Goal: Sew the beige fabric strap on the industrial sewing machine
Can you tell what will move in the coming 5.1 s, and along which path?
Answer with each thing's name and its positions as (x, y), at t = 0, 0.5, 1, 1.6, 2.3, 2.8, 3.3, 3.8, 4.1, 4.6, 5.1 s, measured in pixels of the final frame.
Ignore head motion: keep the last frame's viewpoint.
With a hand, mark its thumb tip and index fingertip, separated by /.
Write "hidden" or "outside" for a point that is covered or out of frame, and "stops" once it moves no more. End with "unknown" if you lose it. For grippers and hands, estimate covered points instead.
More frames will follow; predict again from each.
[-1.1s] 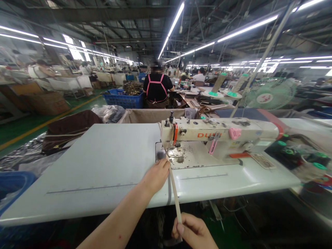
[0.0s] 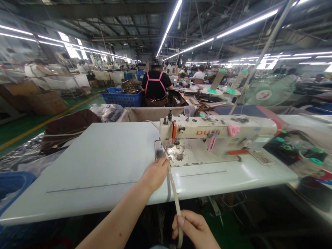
right hand: (177, 215)/(172, 229) (176, 215)/(173, 233) (176, 215)/(174, 229) (177, 207)/(174, 216) (177, 218)/(175, 237) (177, 220)/(173, 240) (175, 211)/(171, 211) (177, 212)/(173, 226) (178, 213)/(174, 231) (177, 213)/(174, 233) (174, 219)/(174, 230)

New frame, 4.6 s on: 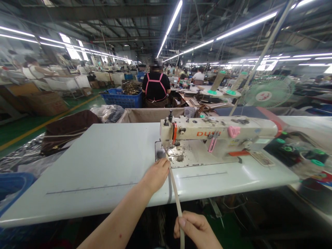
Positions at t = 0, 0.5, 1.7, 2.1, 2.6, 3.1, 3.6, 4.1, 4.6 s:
right hand: (178, 215)/(175, 235) (175, 221)/(175, 233) (178, 211)/(174, 230) (178, 213)/(175, 232) (176, 208)/(173, 223) (176, 203)/(172, 212) (176, 198)/(170, 200) (178, 213)/(175, 230) (178, 216)/(176, 235)

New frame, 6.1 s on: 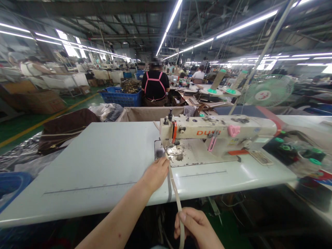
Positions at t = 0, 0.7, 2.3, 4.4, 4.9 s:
beige fabric strap: (175, 188) (175, 188) (174, 183) (175, 178) (175, 185)

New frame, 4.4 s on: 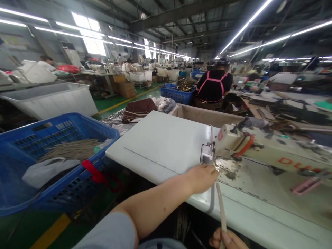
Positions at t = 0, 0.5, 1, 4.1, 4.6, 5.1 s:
beige fabric strap: (220, 196) (221, 204) (220, 202) (218, 201) (218, 205) (218, 205)

